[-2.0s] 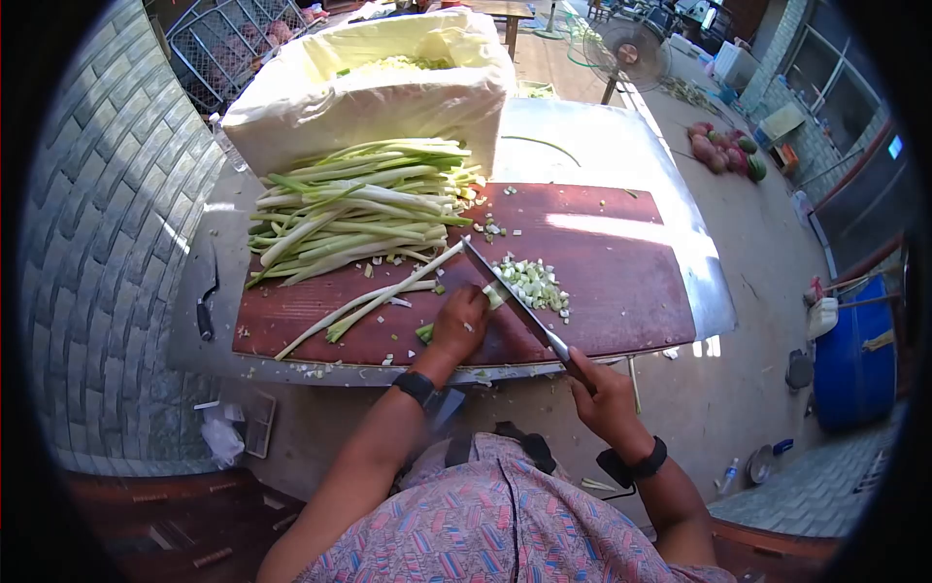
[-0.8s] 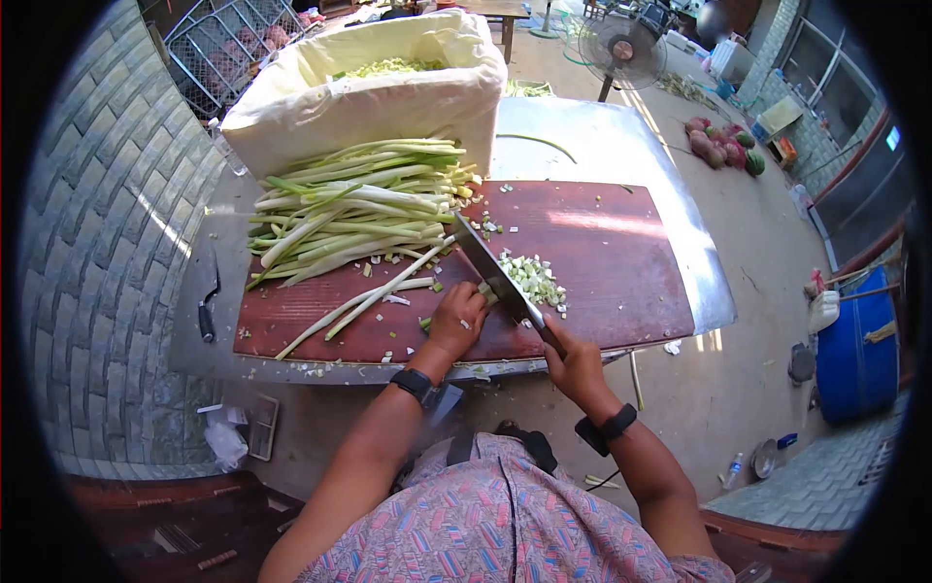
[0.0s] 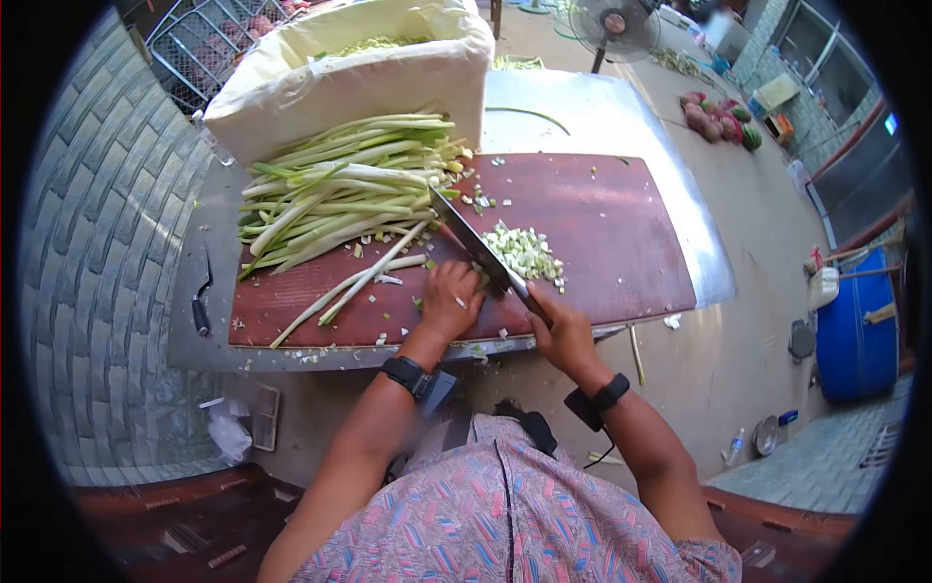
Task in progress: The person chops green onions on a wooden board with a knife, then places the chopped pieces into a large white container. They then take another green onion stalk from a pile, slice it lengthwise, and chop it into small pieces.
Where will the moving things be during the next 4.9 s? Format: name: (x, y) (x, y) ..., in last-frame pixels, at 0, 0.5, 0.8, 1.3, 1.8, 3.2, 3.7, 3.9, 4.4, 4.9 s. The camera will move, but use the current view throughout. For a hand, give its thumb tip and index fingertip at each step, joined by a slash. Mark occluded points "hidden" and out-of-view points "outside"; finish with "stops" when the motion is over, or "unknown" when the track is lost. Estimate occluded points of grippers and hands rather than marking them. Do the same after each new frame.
steel cleaver: (482, 251) (495, 266) (489, 252) (483, 262) (504, 268) (491, 265) (485, 245) (500, 260) (500, 280) (483, 259)
bunch of split green onions: (457, 287) (473, 274) (470, 277) (466, 275) (476, 267) (474, 271) (471, 271) (474, 272) (474, 270) (473, 278)
right hand: (534, 318)/(532, 285) (548, 338)/(544, 305) (539, 318)/(540, 287) (544, 334)/(538, 300) (575, 351)/(573, 317) (560, 347)/(558, 313) (535, 310)/(535, 277) (561, 338)/(561, 305) (576, 366)/(569, 330) (540, 331)/(540, 299)

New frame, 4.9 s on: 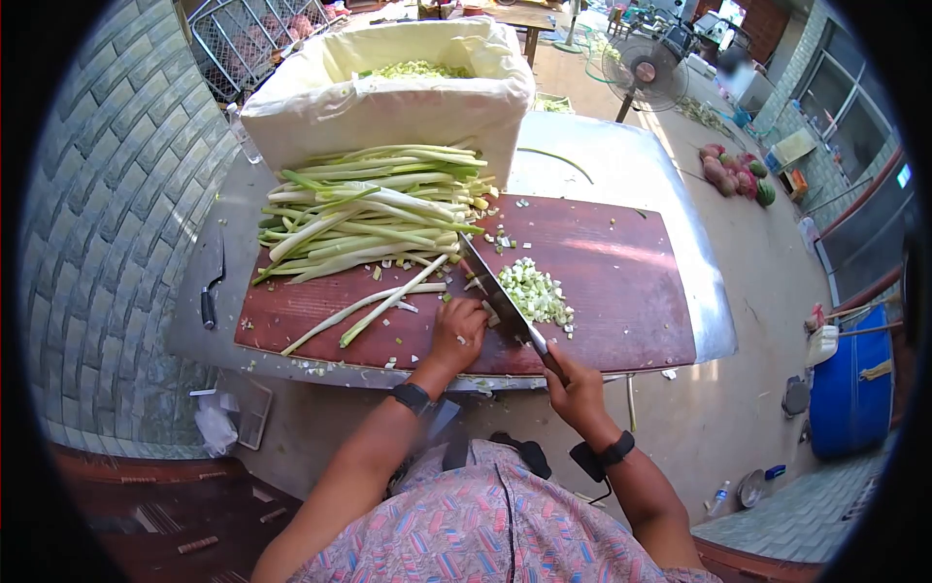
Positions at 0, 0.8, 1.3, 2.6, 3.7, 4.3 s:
steel cleaver: (501, 299) (497, 297) (496, 302) (505, 324) (494, 290) (505, 321)
right hand: (547, 373)/(550, 343) (546, 370)/(550, 340) (543, 382)/(542, 348) (560, 408)/(561, 373) (538, 366)/(542, 334) (550, 399)/(551, 364)

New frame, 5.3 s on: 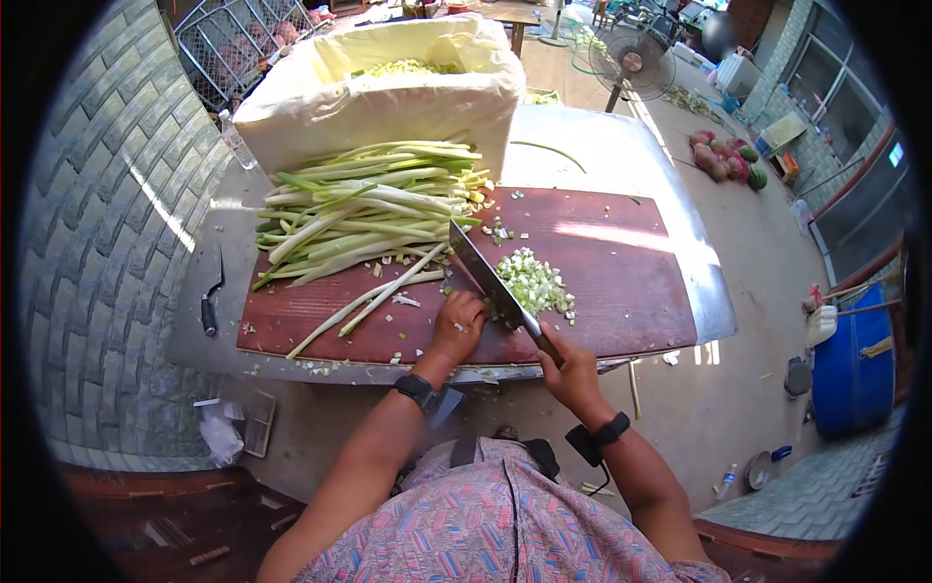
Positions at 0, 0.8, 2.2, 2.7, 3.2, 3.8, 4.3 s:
steel cleaver: (492, 284) (495, 284) (506, 319) (488, 291) (493, 320) (525, 324) (519, 333)
thick green onion stalk with green end: (395, 286) (395, 286) (395, 286) (395, 286) (368, 277) (337, 275) (370, 340)
left hand: (483, 314)/(482, 313) (480, 314)/(481, 310) (477, 311)/(477, 310) (475, 314)/(477, 312) (397, 287)/(394, 275) (363, 293)/(363, 281) (376, 327)/(379, 306)
right hand: (541, 355)/(544, 324) (542, 354)/(545, 322) (569, 400)/(569, 365) (539, 365)/(541, 334) (560, 404)/(564, 373) (555, 411)/(564, 385) (540, 410)/(535, 401)

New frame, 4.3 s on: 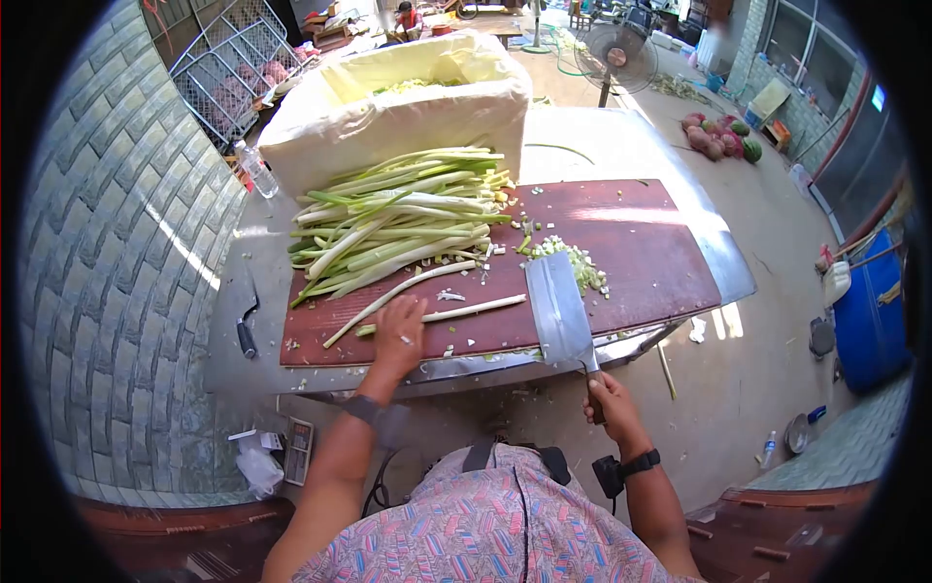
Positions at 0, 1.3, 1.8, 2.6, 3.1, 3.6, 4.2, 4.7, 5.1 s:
steel cleaver: (561, 312) (567, 358) (564, 357) (565, 360) (553, 354) (541, 351) (515, 346) (497, 345) (474, 354)
left hand: (424, 326)/(425, 304) (510, 352)/(505, 318) (523, 353)/(518, 314) unknown
right hand: (592, 381)/(585, 375) (600, 425)/(592, 413) (597, 425)/(589, 412) (596, 428)/(586, 422) (586, 418)/(576, 415) (577, 414)/(566, 413) (550, 413)/(542, 414) (527, 412)/(518, 411) (500, 426)/(494, 419)

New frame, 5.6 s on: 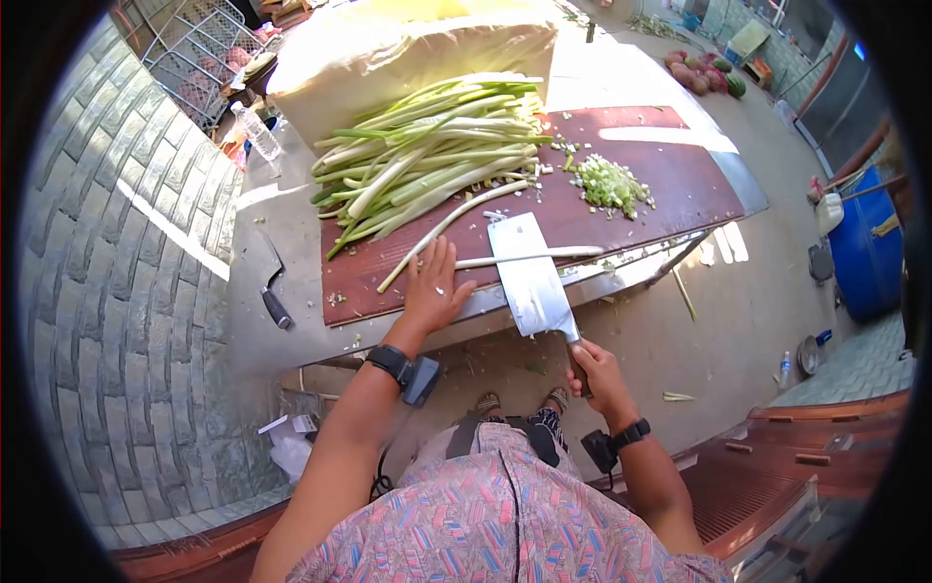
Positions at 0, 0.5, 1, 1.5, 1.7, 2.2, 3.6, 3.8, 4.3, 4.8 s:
steel cleaver: (532, 278) (488, 269) (456, 256) (454, 249) (455, 245) (558, 279) (577, 255) (588, 276) (583, 284) (578, 280)
thick green onion stalk with green end: (502, 259) (501, 258) (500, 257) (508, 254) (508, 252) (503, 229) (510, 201) stops
thin curved green onion stalk: (443, 223) (443, 223) (443, 223) (443, 223) (443, 223) (443, 223) (444, 269) stops
left hand: (472, 282)/(446, 244) (476, 285)/(451, 243) (475, 281)/(451, 244) (481, 259)/(480, 256) (479, 255)/(479, 250) (480, 243)/(477, 237) (488, 257)/(485, 250) (527, 278)/(527, 244) (533, 286)/(530, 247) (532, 286)/(530, 248)
right hand: (572, 348)/(562, 347) (530, 336)/(525, 339) (500, 322)/(496, 330) (504, 317)/(498, 327) (503, 307)/(500, 322) (615, 341)/(603, 338) (623, 320)/(611, 315) (630, 343)/(618, 338) (630, 350)/(616, 346) (624, 347)/(612, 345)

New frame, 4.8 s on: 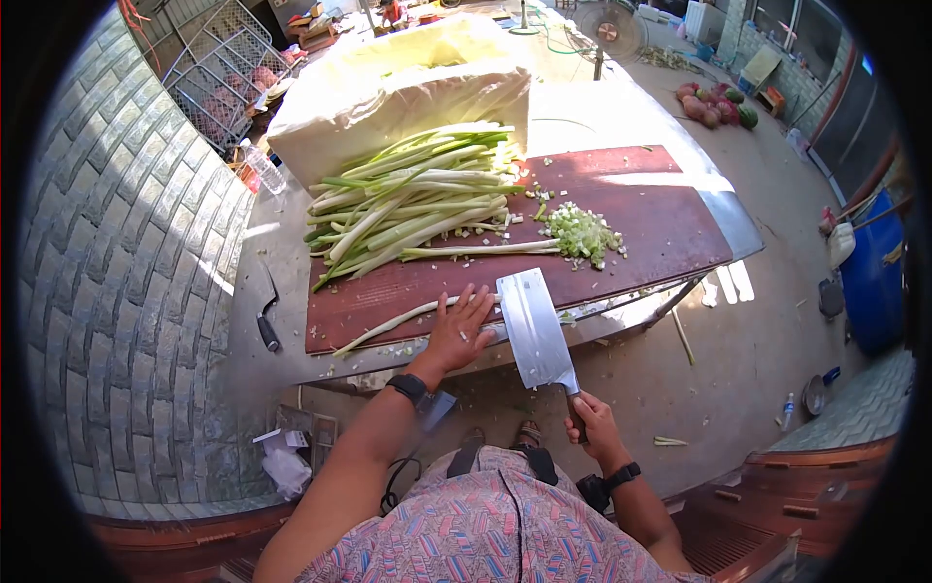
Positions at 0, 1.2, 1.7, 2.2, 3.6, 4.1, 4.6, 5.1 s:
steel cleaver: (534, 331) (484, 323) (475, 333) (457, 335) (420, 359) (562, 338) (604, 342) (569, 291)
thick green onion stalk with green end: (481, 249) (481, 249) (481, 249) (481, 249) (481, 249) (481, 249) (481, 245) (466, 283)
thin curved green onion stalk: (415, 310) (412, 316) (413, 316) (414, 317) (420, 313) (450, 304) (492, 253) (477, 278)
left hand: (490, 334)/(490, 297) (464, 340)/(454, 301) (438, 343)/(426, 305) (412, 353)/(395, 316) (383, 332)/(371, 303) (448, 311)/(445, 303) (492, 250)/(488, 239) (479, 291)/(474, 274)
right hand: (576, 399)/(566, 396) (530, 388)/(524, 389) (524, 394)/(519, 396) (505, 394)/(501, 397) (477, 410)/(471, 404) (591, 409)/(584, 402) (638, 420)/(633, 405) (621, 363)/(622, 339)

